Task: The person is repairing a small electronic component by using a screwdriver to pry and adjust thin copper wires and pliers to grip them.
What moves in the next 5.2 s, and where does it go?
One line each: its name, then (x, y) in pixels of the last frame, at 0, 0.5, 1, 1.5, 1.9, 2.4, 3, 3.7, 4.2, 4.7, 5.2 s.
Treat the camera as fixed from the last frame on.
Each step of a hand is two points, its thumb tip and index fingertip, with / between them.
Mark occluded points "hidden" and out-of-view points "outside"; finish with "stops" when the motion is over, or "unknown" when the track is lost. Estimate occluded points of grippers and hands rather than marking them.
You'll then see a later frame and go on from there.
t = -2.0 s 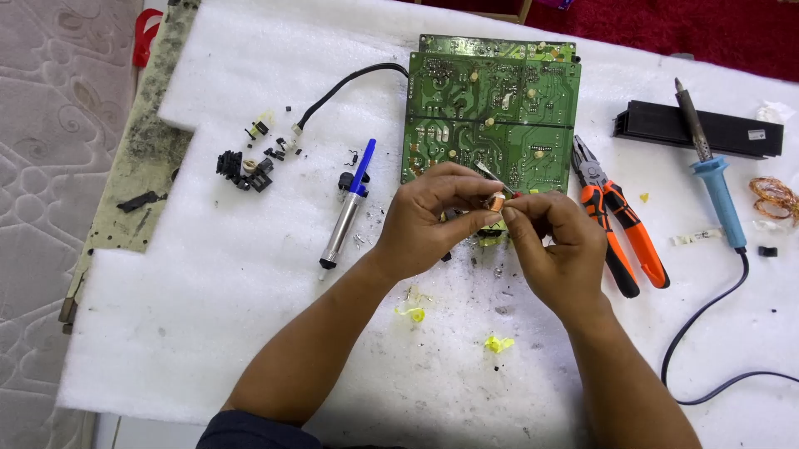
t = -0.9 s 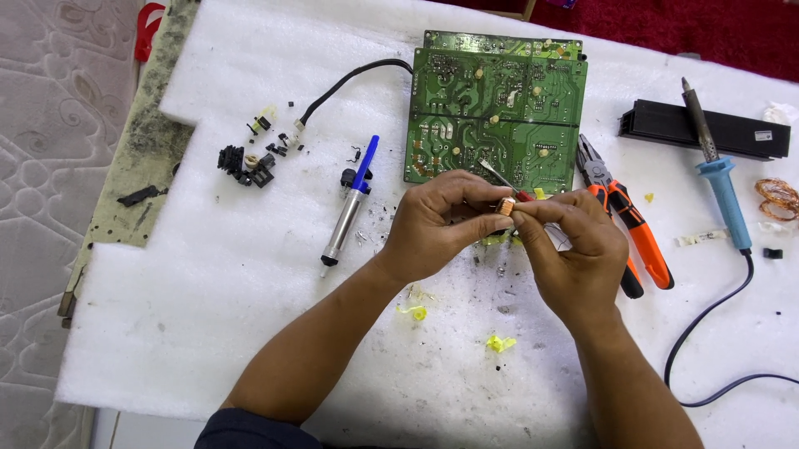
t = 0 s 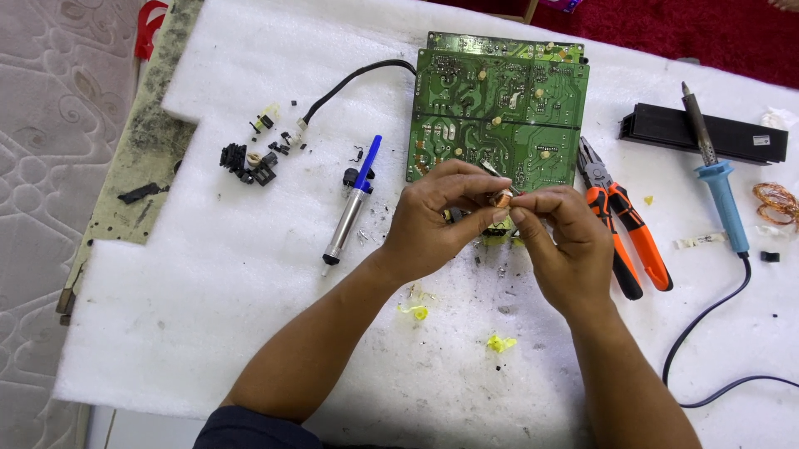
small copper wire coil: (502, 198) (494, 192) (503, 206) (492, 204) (501, 206) (494, 202) (463, 165) (500, 198) stops
left hand: (503, 211)/(506, 181) (496, 206)/(498, 172) (502, 217)/(505, 189) (491, 209)/(498, 191) (497, 210)/(513, 190) (495, 204)/(503, 187) (463, 171)/(469, 158) (502, 210)/(507, 180) (503, 214)/(508, 185) (501, 210)/(506, 182) (506, 216)/(510, 185)
right hand: (515, 209)/(515, 205) (513, 210)/(517, 196) (513, 214)/(519, 206) (514, 218)/(510, 218) (504, 220)/(517, 224) (498, 244)/(506, 241) (500, 303)/(487, 297) (499, 215)/(507, 209) (505, 214)/(510, 206) (505, 213)/(508, 206) (513, 209)/(515, 204)

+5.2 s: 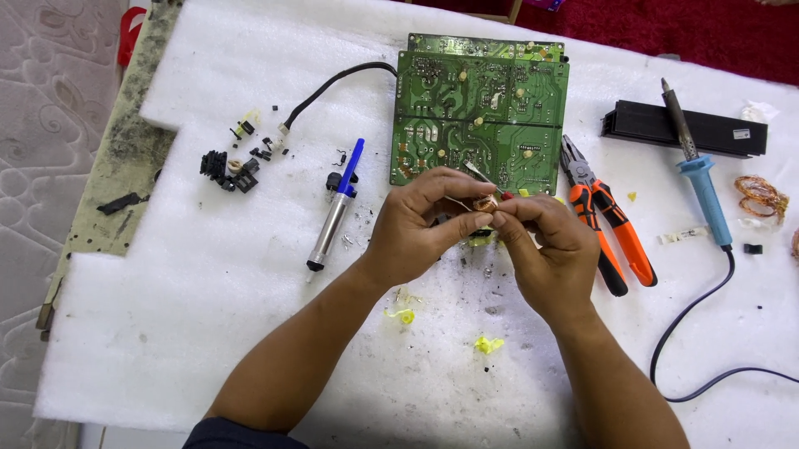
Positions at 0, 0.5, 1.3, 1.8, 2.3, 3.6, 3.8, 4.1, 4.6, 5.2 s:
small copper wire coil: (486, 203) (475, 200) (480, 211) (462, 193) (452, 180) (484, 204) (467, 186) (484, 203) (478, 199) (454, 175)
left hand: (489, 219)/(491, 188) (480, 214)/(481, 182) (484, 218)/(485, 197) (467, 207)/(465, 180) (450, 185)/(456, 172) (485, 216)/(486, 185) (466, 200)/(463, 163) (486, 214)/(485, 185) (483, 209)/(483, 180) (458, 184)/(458, 159)
right hand: (496, 212)/(498, 206) (494, 209)/(494, 205) (497, 207)/(497, 203) (477, 265)/(463, 249) (456, 328)/(440, 325) (494, 218)/(489, 215) (493, 219)/(493, 212) (488, 221)/(490, 215) (490, 215)/(504, 199) (451, 315)/(468, 310)

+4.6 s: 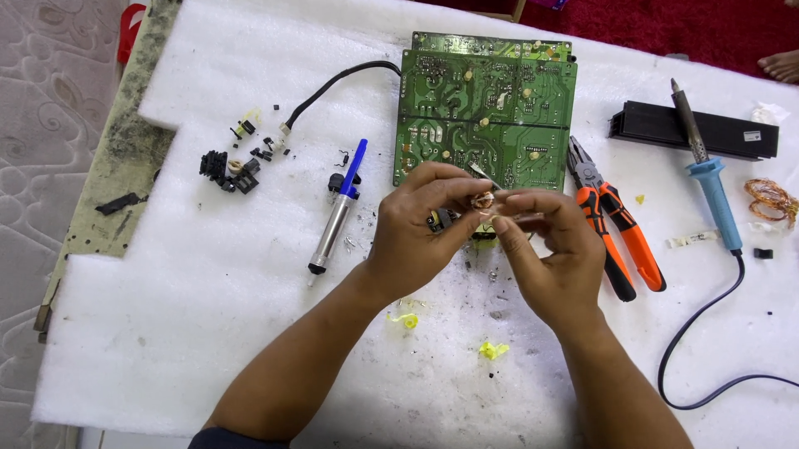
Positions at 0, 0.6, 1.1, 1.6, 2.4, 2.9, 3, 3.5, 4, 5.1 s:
small copper wire coil: (482, 201) (458, 176) (487, 205) (488, 204) (492, 210) (482, 203) (469, 188) (412, 135) (482, 199) (493, 207)
left hand: (487, 211)/(488, 181) (462, 185)/(463, 160) (491, 216)/(492, 188) (490, 217)/(492, 189) (496, 221)/(499, 193) (484, 208)/(490, 188) (471, 194)/(475, 174) (414, 146)/(415, 129) (480, 212)/(486, 184) (494, 219)/(497, 191)
right hand: (495, 217)/(509, 201) (454, 321)/(471, 316) (504, 212)/(506, 201) (496, 220)/(495, 215) (502, 219)/(504, 212) (500, 233)/(501, 234) (489, 270)/(494, 269) (461, 264)/(483, 290) (489, 227)/(485, 197) (494, 220)/(497, 208)

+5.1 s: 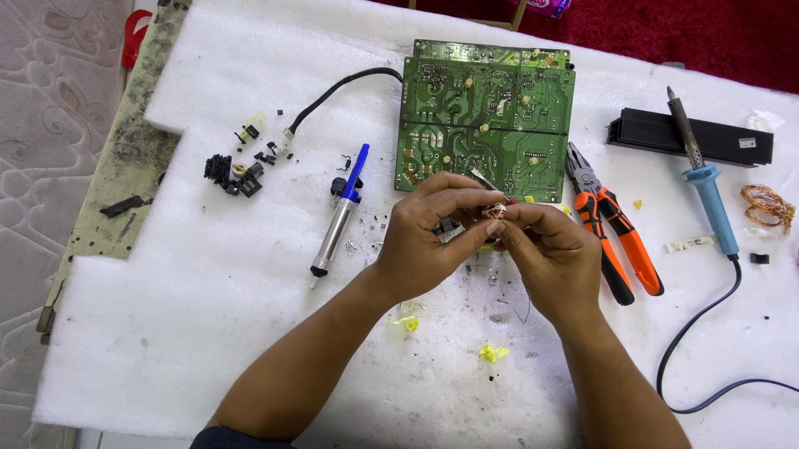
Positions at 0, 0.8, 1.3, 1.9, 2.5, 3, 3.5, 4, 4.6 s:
small copper wire coil: (494, 211) (487, 210) (459, 179) (464, 179) (491, 216) (493, 217) (482, 206) (487, 209) (454, 172)
left hand: (495, 222)/(499, 195) (488, 215)/(495, 194) (462, 188)/(465, 163) (460, 189)/(470, 158) (496, 226)/(502, 197) (497, 229)/(501, 198) (481, 216)/(488, 192) (486, 212)/(493, 195) (459, 184)/(458, 158)
right hand: (495, 224)/(498, 212) (498, 221)/(501, 214) (455, 330)/(465, 319) (488, 227)/(507, 212) (503, 220)/(501, 215) (501, 218)/(501, 209) (503, 220)/(503, 210) (501, 224)/(503, 221) (475, 294)/(456, 299)

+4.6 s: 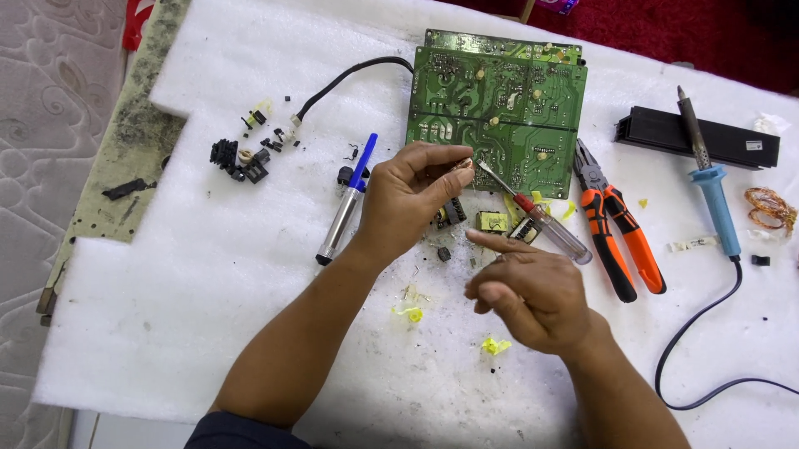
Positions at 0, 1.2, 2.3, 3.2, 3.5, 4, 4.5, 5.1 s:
small copper wire coil: (463, 165) (497, 199) (490, 192) (424, 140) (466, 164) (493, 199) stops
left hand: (469, 177)/(468, 151) (494, 208)/(505, 181) (493, 205)/(497, 175) (429, 151)/(426, 127) (466, 178)/(470, 147) (492, 209)/(496, 181) (499, 218)/(502, 189) (502, 215)/(499, 183)
right hand: (483, 287)/(463, 292) (507, 222)/(511, 218) (502, 223)/(505, 213) (469, 374)/(477, 369) (494, 223)/(511, 183) (511, 212)/(521, 205) (514, 222)/(517, 220) (506, 216)/(509, 206)

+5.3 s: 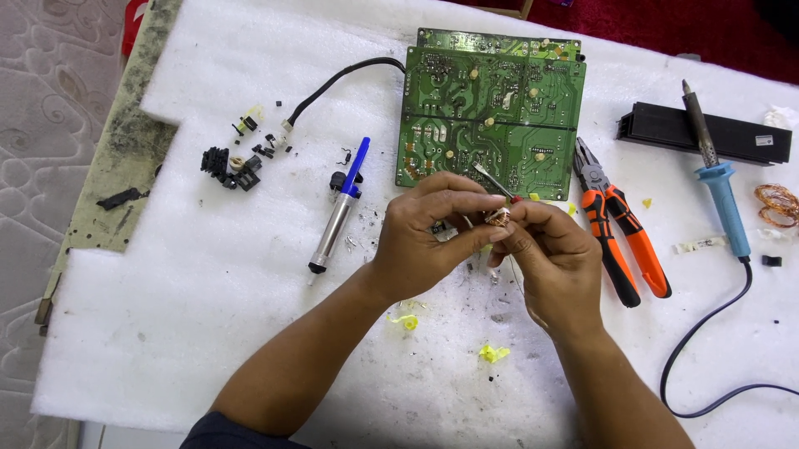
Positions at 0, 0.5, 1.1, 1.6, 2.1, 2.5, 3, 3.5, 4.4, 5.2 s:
small copper wire coil: (498, 217) (493, 215) (496, 217) (495, 218) (439, 156) (420, 135) (440, 148) (489, 196) (491, 201) (440, 156)
left hand: (504, 229)/(501, 198) (495, 217)/(498, 199) (499, 233)/(504, 196) (493, 227)/(506, 199) (442, 165)/(443, 144) (421, 147)/(423, 120) (434, 157)/(446, 131) (484, 205)/(492, 174) (493, 211)/(496, 182) (445, 164)/(442, 139)
right hand: (499, 225)/(504, 218) (504, 217)/(510, 211) (519, 230)/(512, 235) (503, 233)/(510, 235) (432, 350)/(458, 323) (423, 359)/(420, 351) (484, 256)/(471, 249) (502, 218)/(496, 211) (491, 225)/(513, 197) (444, 335)/(416, 299)

